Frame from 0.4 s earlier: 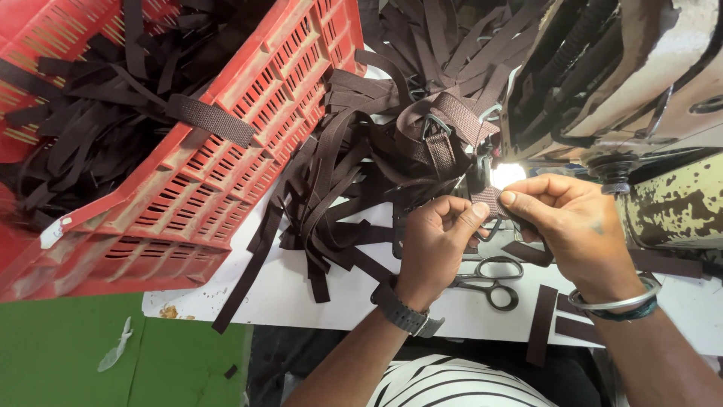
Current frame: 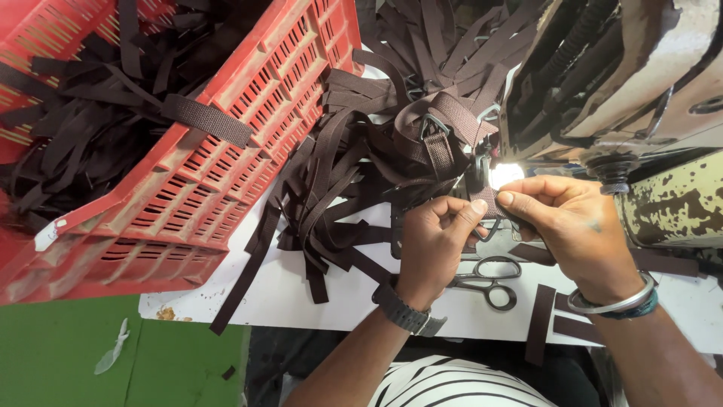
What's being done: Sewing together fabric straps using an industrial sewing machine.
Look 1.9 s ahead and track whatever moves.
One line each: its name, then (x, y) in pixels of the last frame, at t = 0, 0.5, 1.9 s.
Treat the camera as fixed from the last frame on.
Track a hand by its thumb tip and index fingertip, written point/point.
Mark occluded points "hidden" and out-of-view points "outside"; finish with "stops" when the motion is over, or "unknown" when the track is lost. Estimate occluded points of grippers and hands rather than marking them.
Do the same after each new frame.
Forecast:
left hand: (481, 208)/(482, 220) (480, 210)/(483, 219) (476, 205)/(474, 193)

